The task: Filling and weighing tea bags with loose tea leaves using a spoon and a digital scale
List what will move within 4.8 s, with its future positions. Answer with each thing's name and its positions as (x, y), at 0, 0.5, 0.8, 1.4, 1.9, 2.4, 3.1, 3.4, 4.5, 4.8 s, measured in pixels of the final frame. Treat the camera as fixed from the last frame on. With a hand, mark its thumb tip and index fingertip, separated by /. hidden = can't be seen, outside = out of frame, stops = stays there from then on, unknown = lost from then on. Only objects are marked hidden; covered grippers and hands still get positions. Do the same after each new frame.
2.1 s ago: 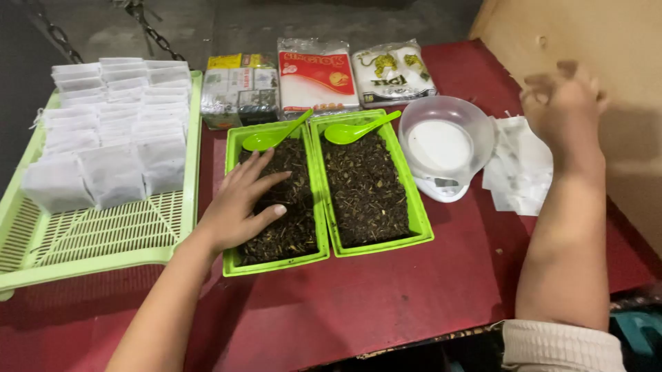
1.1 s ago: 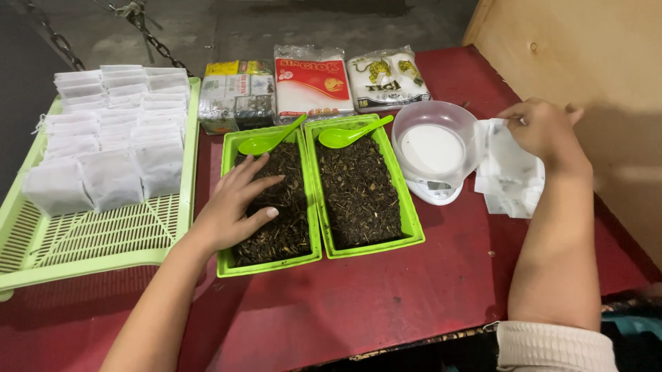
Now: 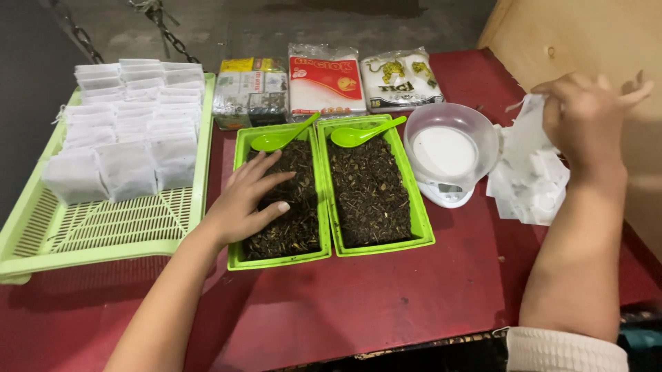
white tea bag: (530, 126) (356, 165) (314, 156) (303, 141) (298, 153) (310, 166) (311, 159) (304, 164) (312, 160) (309, 157)
left hand: (287, 207)/(294, 175) (318, 167)/(321, 132) (301, 137)/(306, 134) (298, 121)/(300, 121) (304, 146)/(292, 141) (304, 163)/(307, 150) (299, 157)/(311, 150) (305, 164)/(314, 150) (302, 156)/(301, 148) (303, 152)/(302, 147)
right hand: (561, 93)/(536, 96) (344, 136)/(336, 127) (326, 142)/(319, 122) (332, 144)/(330, 130) (327, 159)/(323, 145) (329, 164)/(325, 156) (327, 158)/(320, 156) (320, 157)/(326, 154) (327, 152)/(329, 149) (324, 162)/(328, 152)

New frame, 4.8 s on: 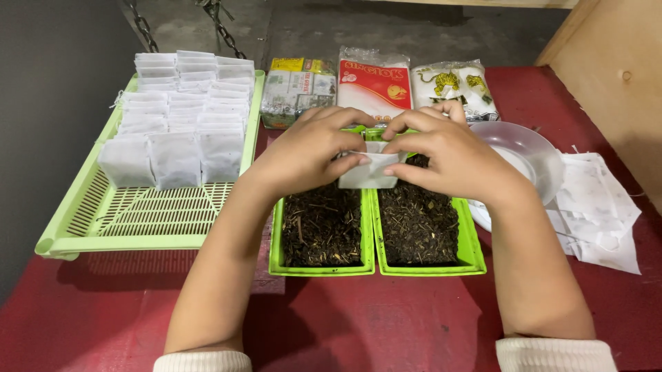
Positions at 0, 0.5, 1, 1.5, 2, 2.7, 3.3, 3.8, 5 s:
white tea bag: (369, 167) (364, 171) (366, 176) (363, 178) (371, 149) (380, 170) (358, 152) (340, 144) (349, 148)
green plastic spoon: (401, 147) (401, 147) (401, 147) (401, 147) (401, 147) (401, 147) (401, 147) (411, 148) (425, 145)
left hand: (363, 162)/(362, 157) (348, 152)/(363, 146) (351, 168)/(366, 164) (350, 171)/(370, 163) (382, 178)/(389, 93) (383, 210)/(399, 134) (365, 179)/(381, 116) (350, 164)/(363, 96) (360, 168)/(375, 105)
right hand: (385, 175)/(387, 164) (396, 193)/(384, 178) (396, 181)/(379, 173) (385, 186)/(379, 180) (377, 178)/(381, 166) (385, 178)/(399, 174) (413, 133)/(400, 119) (440, 146)/(438, 137) (439, 133)/(432, 128)

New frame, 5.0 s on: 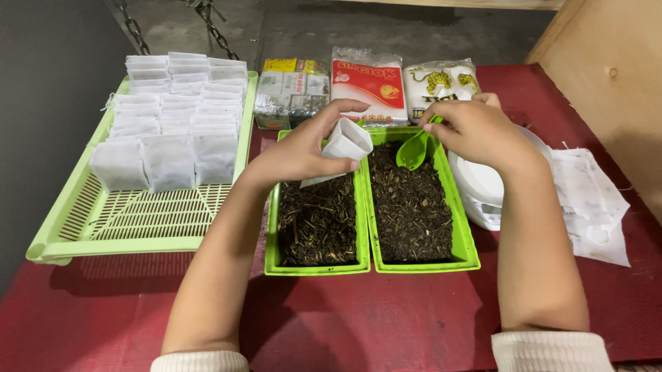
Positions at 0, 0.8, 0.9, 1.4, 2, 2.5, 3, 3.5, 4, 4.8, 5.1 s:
white tea bag: (343, 147) (347, 149) (351, 150) (349, 141) (340, 139) (345, 141) (349, 144) (355, 149) (362, 158) (350, 160) (351, 152)
green plastic spoon: (418, 143) (415, 146) (420, 148) (422, 146) (425, 150) (423, 149) (430, 139) (433, 131) (417, 117) (388, 126) (415, 106)
left hand: (354, 166)/(368, 104) (360, 172)/(369, 109) (362, 171)/(372, 110) (368, 156)/(355, 100) (361, 152)/(344, 94) (364, 152)/(353, 103) (365, 157)/(358, 107) (372, 165)/(367, 116) (375, 175)/(373, 122) (368, 165)/(366, 107) (365, 164)/(361, 107)
right hand: (432, 131)/(425, 127) (428, 131)/(422, 129) (432, 134)/(428, 126) (435, 134)/(431, 128) (441, 141)/(439, 131) (440, 130)/(435, 130) (454, 108)/(455, 121) (465, 98)/(458, 101) (458, 90)/(455, 89) (405, 165)/(416, 144) (467, 128)/(471, 119)

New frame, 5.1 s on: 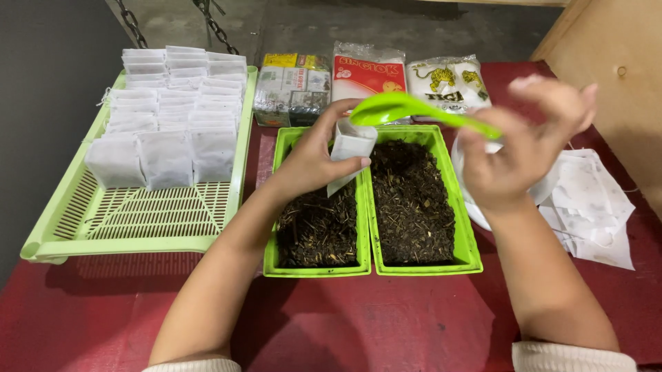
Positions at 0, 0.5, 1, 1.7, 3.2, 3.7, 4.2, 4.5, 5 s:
white tea bag: (351, 152) (344, 150) (346, 148) (347, 150) (353, 152) (367, 167) (362, 172) (355, 167) (352, 163)
green plastic spoon: (419, 109) (415, 135) (431, 135) (425, 161) (433, 133) (432, 129) (398, 133) stops
left hand: (366, 164)/(362, 106) (358, 158)/(355, 103) (360, 159)/(356, 105) (360, 160)/(358, 107) (366, 166)/(363, 109) (380, 187)/(388, 128) (380, 182)/(384, 119) (374, 172)/(376, 112) (369, 169)/(370, 108)
right hand: (472, 130)/(475, 120) (435, 113)/(438, 116) (445, 115)/(456, 112) (435, 135)/(440, 138) (467, 99)/(468, 111) (475, 92)/(473, 101) (414, 164)/(432, 138) (408, 174)/(429, 155) (411, 169)/(434, 156)

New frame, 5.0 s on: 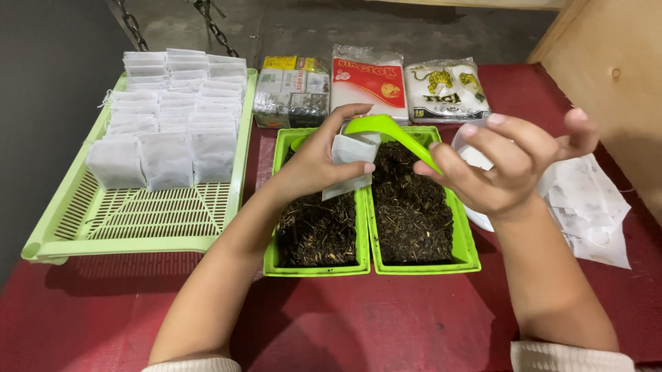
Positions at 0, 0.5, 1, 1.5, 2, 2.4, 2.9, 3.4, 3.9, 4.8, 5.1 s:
white tea bag: (352, 162) (338, 149) (340, 149) (340, 149) (340, 149) (339, 148) (341, 149) stops
green plastic spoon: (394, 130) (418, 176) (424, 157) (405, 158) (416, 135) (418, 129) (438, 152) (430, 172) (428, 186) (432, 164) (431, 160)
left hand: (369, 168)/(370, 108) (356, 153)/(351, 100) (356, 161)/(354, 103) (356, 158)/(354, 99) (357, 156)/(354, 103) (357, 154)/(354, 102) (358, 155)/(355, 104) (358, 155)/(355, 104) (359, 157)/(356, 105) stops
right hand: (410, 167)/(433, 154) (429, 143)/(435, 148) (441, 130)/(448, 126) (423, 132)/(428, 129) (438, 111)/(448, 109) (439, 106)/(450, 108) (455, 129)/(461, 130) (446, 154)/(450, 148) (437, 160)/(437, 160) (450, 134)/(453, 137) (448, 133)/(453, 135)

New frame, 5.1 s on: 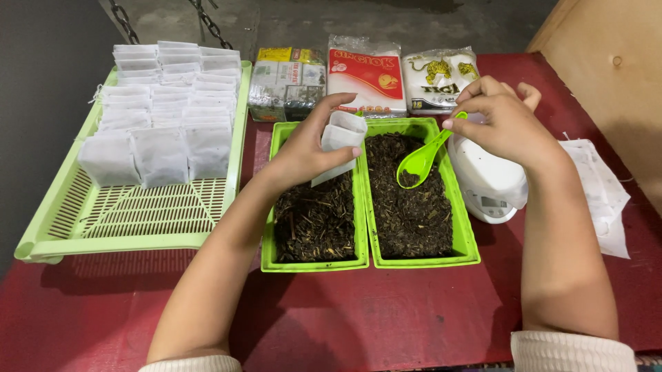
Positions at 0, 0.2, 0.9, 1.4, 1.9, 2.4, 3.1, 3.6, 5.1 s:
white tea bag: (340, 146) (340, 146) (349, 154) (355, 166) (336, 148) (332, 144) (352, 152) (364, 134) (364, 145)
green plastic spoon: (428, 153) (427, 151) (429, 120) (406, 119) (445, 78) (404, 131) (421, 125) stops
left hand: (357, 153)/(355, 100) (357, 153)/(355, 100) (364, 167)/(367, 109) (375, 177)/(373, 114) (352, 145)/(352, 96) (346, 145)/(344, 98) (369, 149)/(376, 104) (361, 159)/(359, 115) (362, 160)/(364, 147)
right hand: (446, 124)/(451, 127) (443, 123)/(450, 129) (471, 86)/(471, 94) (439, 102)/(450, 106) (504, 64)/(500, 80) (435, 112)/(441, 115) (363, 173)/(374, 156) (383, 144)/(390, 142) (376, 163)/(373, 143)

